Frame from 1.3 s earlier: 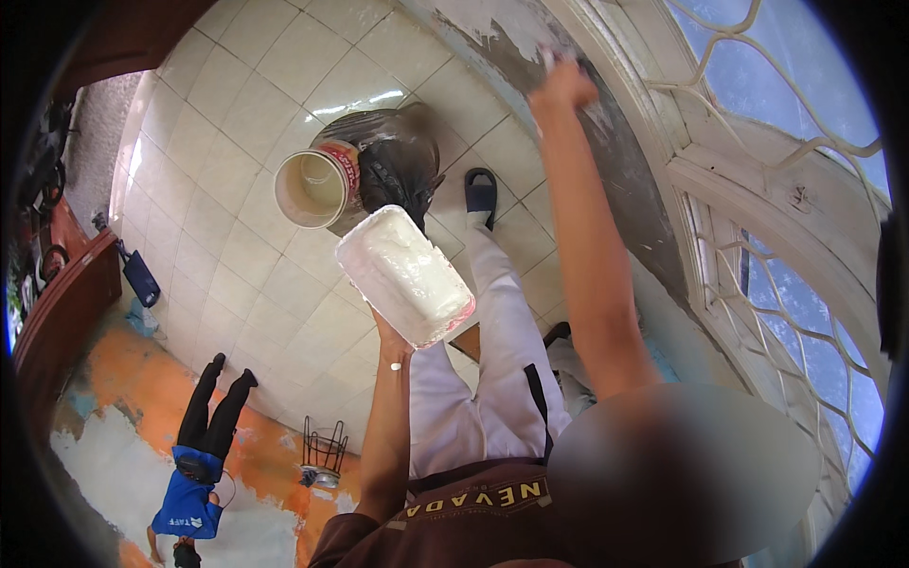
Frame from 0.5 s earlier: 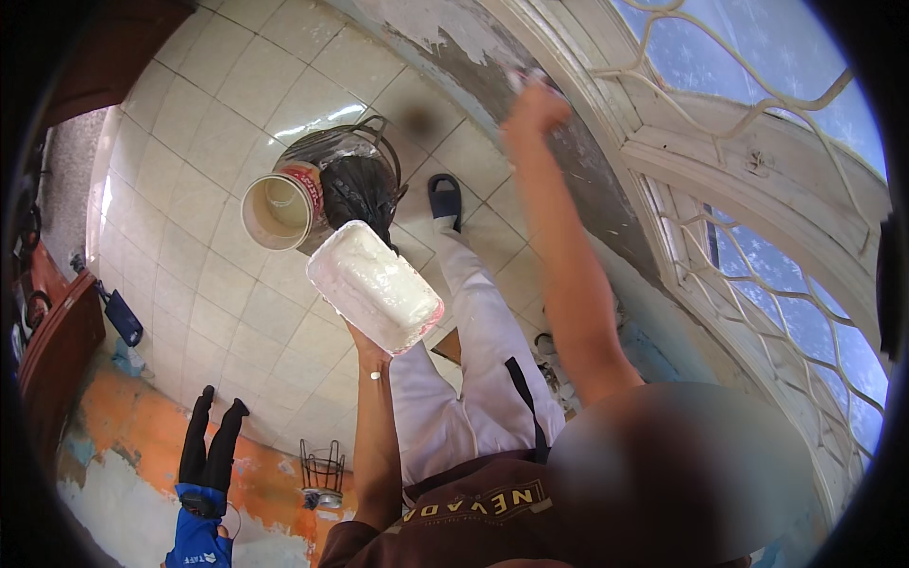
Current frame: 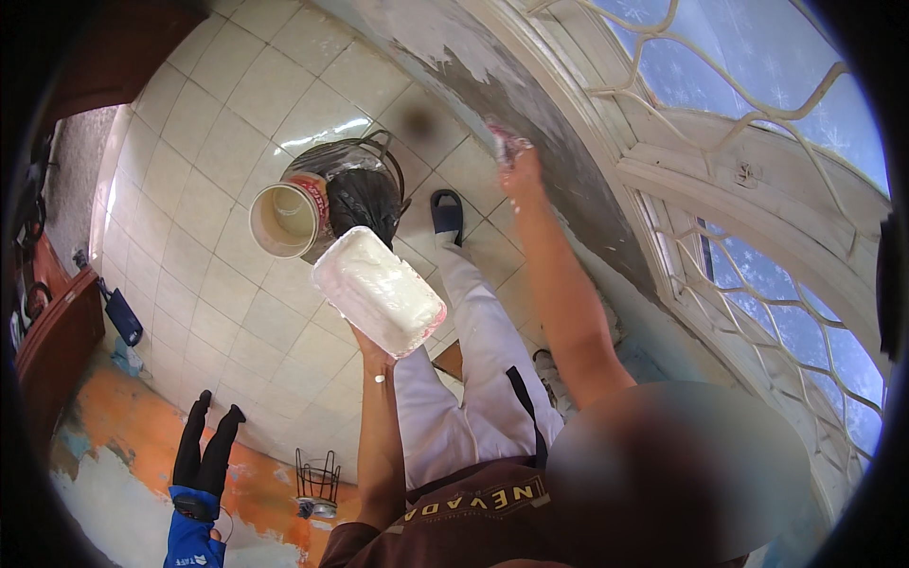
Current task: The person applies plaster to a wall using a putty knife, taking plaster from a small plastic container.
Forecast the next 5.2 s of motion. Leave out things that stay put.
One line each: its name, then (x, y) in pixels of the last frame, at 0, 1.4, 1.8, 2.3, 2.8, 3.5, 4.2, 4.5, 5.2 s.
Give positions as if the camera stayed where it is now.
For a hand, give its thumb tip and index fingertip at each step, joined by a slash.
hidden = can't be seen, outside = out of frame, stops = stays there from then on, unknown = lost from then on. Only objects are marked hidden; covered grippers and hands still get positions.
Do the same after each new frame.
rectangular plastic plaster container: (379, 291) (365, 288) (354, 272) (336, 271) (343, 260) (366, 232) (386, 256) (411, 259) (410, 265)
red putty knife: (506, 142) (482, 74) (348, 126) (344, 272) (340, 281) (420, 239) (468, 108) (484, 85) (464, 70)
left hand: (348, 301)/(371, 277) (328, 301)/(351, 271) (310, 287)/(335, 257) (286, 280)/(320, 237) (291, 271)/(333, 232) (313, 237)/(351, 207) (351, 259)/(367, 240) (369, 268)/(390, 248) (367, 272)/(391, 250)
right hand: (519, 135)/(511, 127) (486, 83)/(493, 90) (375, 149)/(376, 118) (362, 270)/(358, 252) (348, 291)/(343, 270) (456, 240)/(454, 234) (479, 103)/(467, 99) (504, 91)/(492, 81) (478, 78)/(468, 69)

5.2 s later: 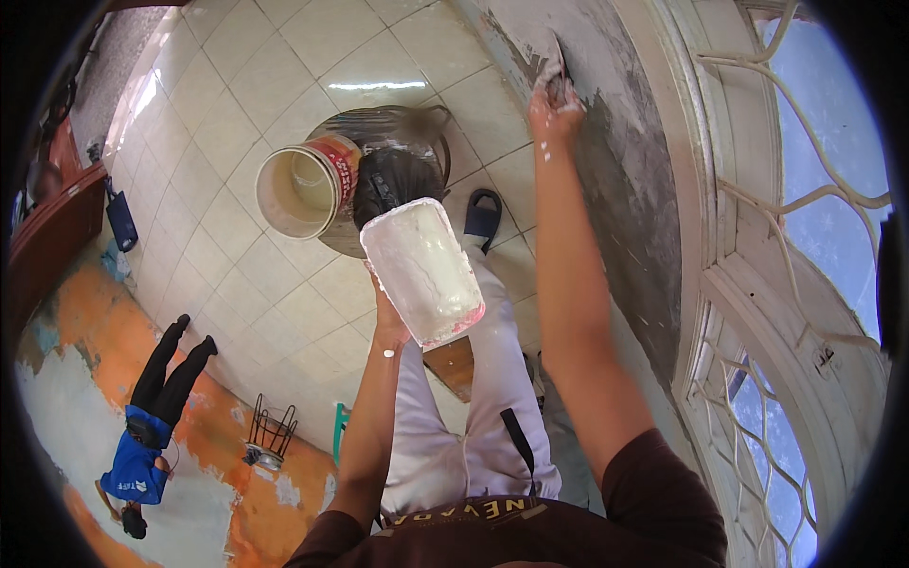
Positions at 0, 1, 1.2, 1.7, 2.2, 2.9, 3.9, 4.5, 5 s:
rectangular plastic plaster container: (422, 273) (412, 272) (411, 271) (397, 270) (398, 268) (394, 267) (404, 267) (412, 260) (383, 271)
red putty knife: (557, 67) (539, 93) (544, 92) (524, 98) (605, 145) (583, 108) (567, 168) (576, 163) (481, 229)
right hand: (570, 82)/(562, 67) (558, 101)/(552, 91) (548, 89)/(544, 81) (547, 94)/(538, 82) (602, 173)/(603, 141) (597, 123)/(592, 93) (591, 171)/(582, 158) (594, 157)/(587, 146) (529, 290)/(532, 269)

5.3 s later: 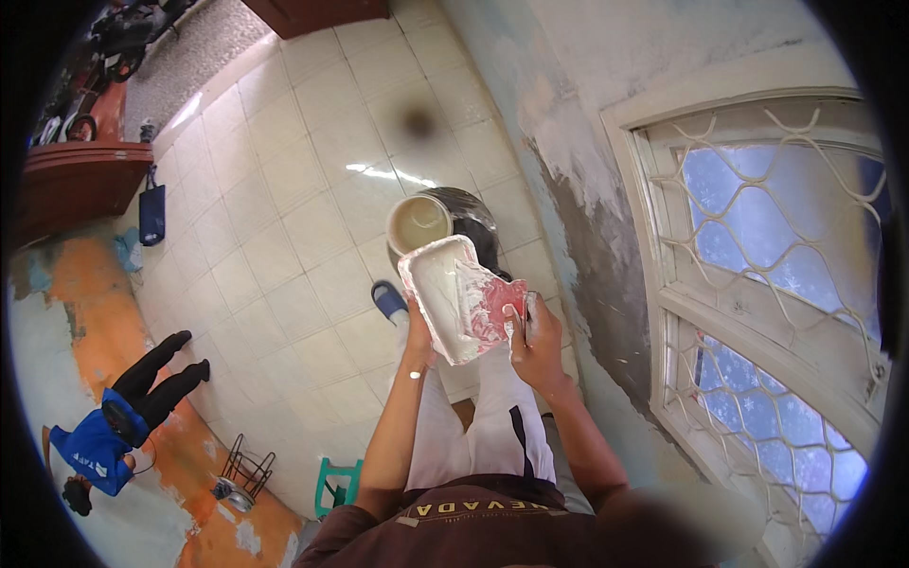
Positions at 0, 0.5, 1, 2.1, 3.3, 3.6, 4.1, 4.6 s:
rectangular plastic plaster container: (449, 298) (293, 328) (225, 318) outside outside (385, 33) (374, 29) (371, 28)
red putty knife: (491, 302) (272, 365) (196, 344) outside (468, 6) (509, 8) (501, 1) (501, 37)
left hand: (407, 293)/(437, 280) (250, 337)/(294, 303) (182, 332)/(224, 286) outside outside (348, 21)/(375, 36) (342, 21)/(373, 27) (340, 18)/(372, 24)
right hand: (512, 317)/(520, 308) (294, 387)/(299, 366) (210, 365)/(214, 346) outside outside (508, 12)/(508, 10) (508, 7)/(505, 3) (511, 31)/(506, 28)

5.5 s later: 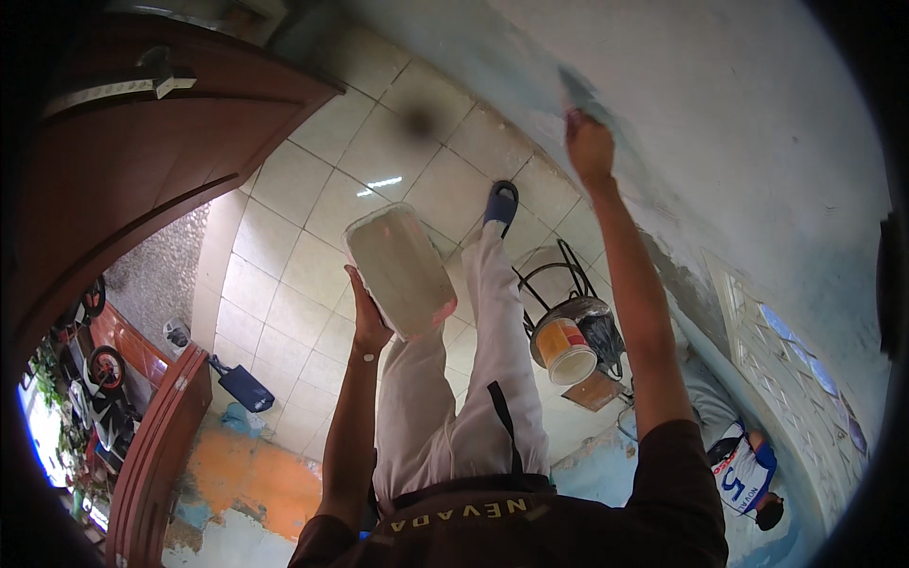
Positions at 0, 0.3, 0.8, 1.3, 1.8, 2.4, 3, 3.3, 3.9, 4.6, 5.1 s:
rectangular plastic plaster container: (401, 270) (398, 254) (410, 255) (427, 256) (438, 252) (429, 246) (473, 224) (514, 204) (442, 225) (443, 228) (405, 247)
red putty knife: (574, 102) (566, 185) (438, 240) (428, 266) (439, 262) (484, 264) (536, 255) (573, 255) (557, 146) (597, 177) (556, 91)
left hand: (348, 269)/(386, 247) (344, 252)/(390, 229) (358, 246)/(414, 220) (364, 247)/(428, 225) (373, 237)/(434, 219) (375, 225)/(437, 207) (425, 200)/(473, 192) (458, 184)/(498, 175) (400, 226)/(442, 203) (400, 227)/(444, 205) (366, 246)/(400, 228)
right hand: (574, 122)/(578, 119) (584, 205)/(586, 204) (441, 274)/(446, 251) (436, 283)/(442, 264) (450, 276)/(454, 261) (508, 266)/(504, 253) (558, 271)/(554, 244) (594, 258)/(567, 234) (566, 150)/(561, 138) (608, 186)/(601, 172) (557, 87)/(569, 89)

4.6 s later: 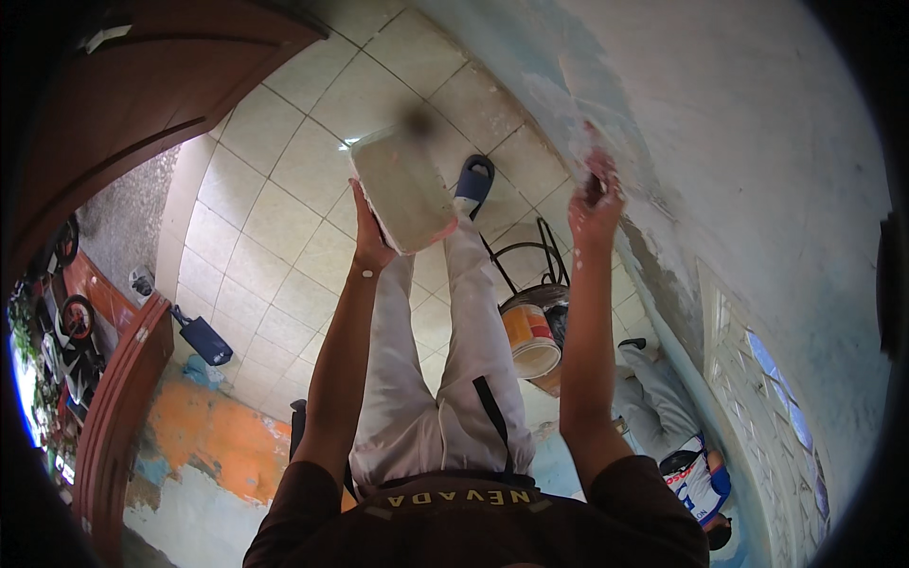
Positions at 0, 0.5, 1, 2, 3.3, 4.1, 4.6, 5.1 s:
rectangular plastic plaster container: (403, 189) (360, 205) (355, 197) (377, 218) (343, 213) (378, 255) (392, 248) (388, 246)
red putty knife: (596, 156) (564, 51) (580, 165) (642, 143) (610, 146) (617, 144) (615, 185) (562, 129)
left hand: (351, 183)/(409, 162) (316, 201)/(359, 183) (302, 192)/(345, 172) (338, 207)/(374, 194) (309, 217)/(333, 189) (348, 253)/(382, 230) (346, 248)/(378, 223) (351, 240)/(393, 220)
right hand: (608, 169)/(602, 152) (566, 45)/(581, 51) (593, 162)/(582, 154) (636, 140)/(634, 146) (607, 144)/(608, 134) (626, 151)/(623, 138) (614, 171)/(614, 167) (560, 138)/(558, 129)

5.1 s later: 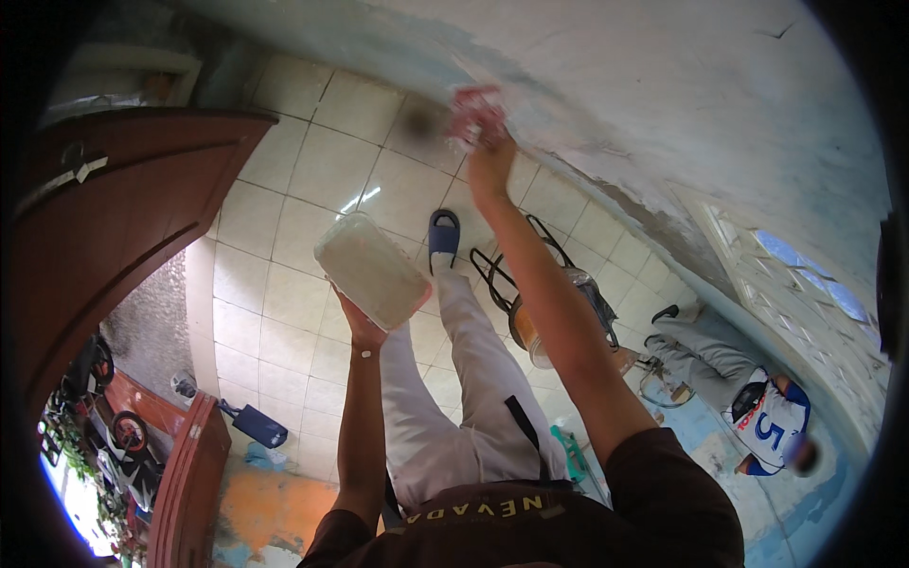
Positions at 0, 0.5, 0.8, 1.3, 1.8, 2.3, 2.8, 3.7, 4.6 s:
rectangular plastic plaster container: (372, 271) (382, 278) (381, 278) (380, 277) (368, 283) (373, 283) (337, 289) (302, 264) hidden
red putty knife: (477, 115) (478, 91) (475, 131) (450, 60) (512, 83) (505, 136) (341, 37) (345, 56) (368, 40)
right hand: (480, 124)/(474, 117) (463, 94)/(468, 87) (500, 123)/(482, 120) (451, 80)/(443, 77) (525, 81)/(507, 77) (502, 129)/(493, 124) (335, 50)/(342, 45) (352, 51)/(344, 49) (388, 43)/(371, 44)

